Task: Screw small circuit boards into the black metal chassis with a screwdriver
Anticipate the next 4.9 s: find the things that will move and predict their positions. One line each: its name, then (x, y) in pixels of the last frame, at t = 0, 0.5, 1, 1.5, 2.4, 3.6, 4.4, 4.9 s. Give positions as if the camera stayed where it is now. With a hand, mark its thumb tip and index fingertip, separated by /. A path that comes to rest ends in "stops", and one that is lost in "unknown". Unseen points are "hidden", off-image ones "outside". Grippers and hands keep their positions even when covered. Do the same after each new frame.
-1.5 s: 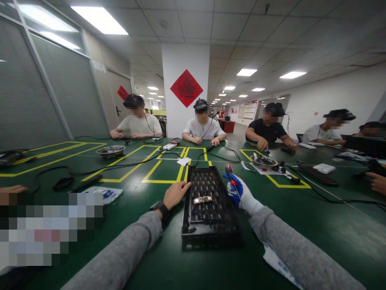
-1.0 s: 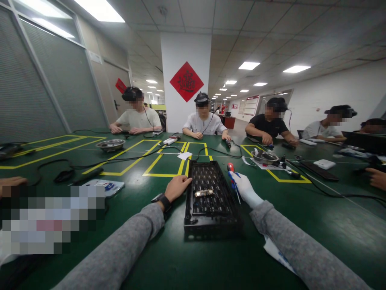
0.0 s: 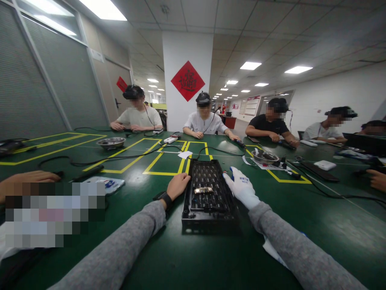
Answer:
small circuit board: (203, 190) (203, 190) (206, 184) (205, 183) (205, 182) (205, 184) (198, 203) (198, 203)
left hand: (189, 176)/(186, 183) (189, 176)/(186, 183) (201, 183)/(199, 178) (202, 188)/(202, 181) (201, 186)/(200, 179) (196, 186)/(201, 173) (188, 178)/(190, 169) (188, 178)/(192, 169)
right hand: (225, 174)/(231, 169) (207, 194)/(207, 183) (209, 189)/(212, 184) (209, 188)/(211, 180) (207, 192)/(208, 175) (210, 185)/(208, 183) (203, 202)/(201, 199) (203, 202)/(201, 199)

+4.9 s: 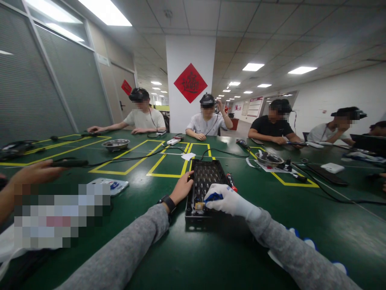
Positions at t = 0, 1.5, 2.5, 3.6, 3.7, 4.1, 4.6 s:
right hand: (207, 205)/(205, 202) (207, 204)/(205, 202) (208, 211)/(206, 207) (207, 215)/(205, 211) stops

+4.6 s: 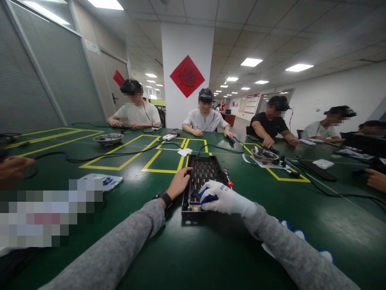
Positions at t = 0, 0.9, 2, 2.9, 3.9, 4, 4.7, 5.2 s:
small circuit board: (196, 207) (196, 207) (215, 173) (211, 178) (195, 207) stops
right hand: (203, 210)/(201, 207) (204, 208)/(201, 205) (216, 172)/(223, 177) (212, 178)/(218, 182) (203, 208)/(201, 204) stops

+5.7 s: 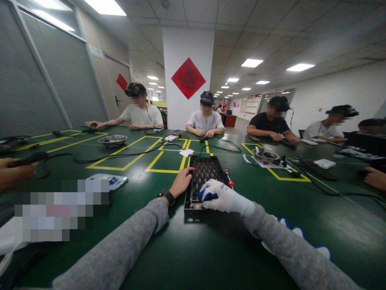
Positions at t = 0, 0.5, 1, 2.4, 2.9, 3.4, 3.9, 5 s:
left hand: (190, 175)/(194, 169) (190, 175)/(195, 168) (188, 170)/(183, 157) (189, 174)/(193, 169) stops

